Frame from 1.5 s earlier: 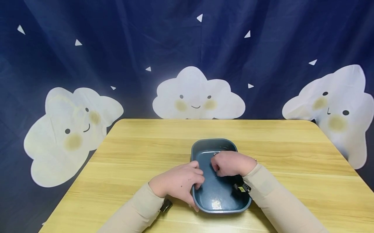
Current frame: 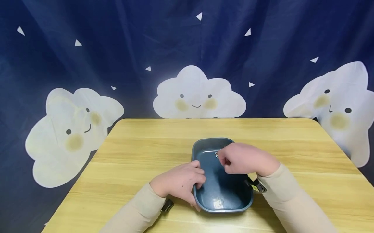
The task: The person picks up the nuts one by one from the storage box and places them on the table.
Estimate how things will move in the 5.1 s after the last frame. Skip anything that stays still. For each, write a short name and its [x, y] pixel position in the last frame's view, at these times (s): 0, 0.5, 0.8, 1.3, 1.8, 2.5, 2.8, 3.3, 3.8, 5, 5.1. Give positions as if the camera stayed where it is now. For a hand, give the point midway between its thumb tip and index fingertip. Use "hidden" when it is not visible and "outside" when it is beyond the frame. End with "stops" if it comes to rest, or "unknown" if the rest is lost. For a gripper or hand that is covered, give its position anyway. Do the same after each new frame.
right hand: [228, 166] [243, 155] [252, 149] [263, 157] [264, 157] [245, 150] [234, 151] [224, 155] [217, 155] [216, 165] [217, 166]

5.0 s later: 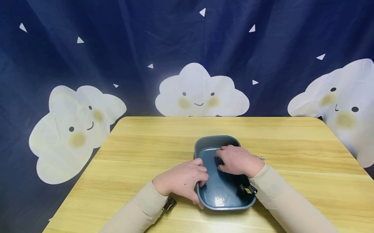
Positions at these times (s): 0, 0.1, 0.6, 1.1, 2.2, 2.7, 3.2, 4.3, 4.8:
silver hex nut: hidden hidden hidden hidden hidden [224, 163] [233, 153] [254, 140] [254, 141]
right hand: [218, 164] [219, 165] [220, 165] [221, 165] [220, 166] [221, 164] [233, 155] [252, 142] [254, 141]

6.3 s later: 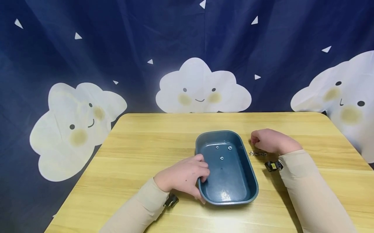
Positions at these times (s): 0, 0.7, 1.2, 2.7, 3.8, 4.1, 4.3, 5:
right hand: [254, 145] [245, 141] [237, 142] [216, 160] [223, 164] [226, 164] stops

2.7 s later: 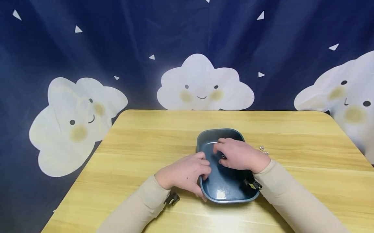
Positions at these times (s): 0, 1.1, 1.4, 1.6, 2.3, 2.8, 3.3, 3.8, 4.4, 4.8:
small silver hex nut: [223, 157] [224, 160] hidden hidden hidden hidden hidden hidden hidden [259, 143]
right hand: [217, 158] [225, 162] [227, 163] [228, 164] [228, 165] [228, 165] [230, 159] [245, 145] [257, 138] [260, 143]

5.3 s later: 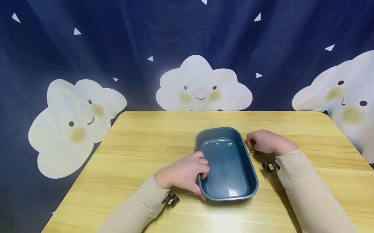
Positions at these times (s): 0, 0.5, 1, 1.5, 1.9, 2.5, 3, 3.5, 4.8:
right hand: [254, 146] [252, 144] [242, 135] [227, 146] [221, 155] [214, 157] [217, 160] [222, 163] [223, 159]

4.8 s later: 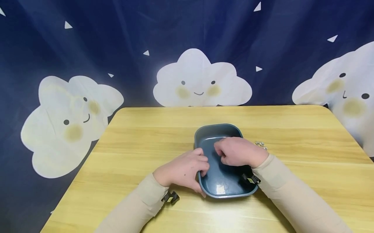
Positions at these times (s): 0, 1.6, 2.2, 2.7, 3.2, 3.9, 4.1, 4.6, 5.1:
right hand: [223, 156] [250, 142] [248, 137] [234, 136] [226, 145] [226, 151] [226, 152] [218, 156] [218, 155]

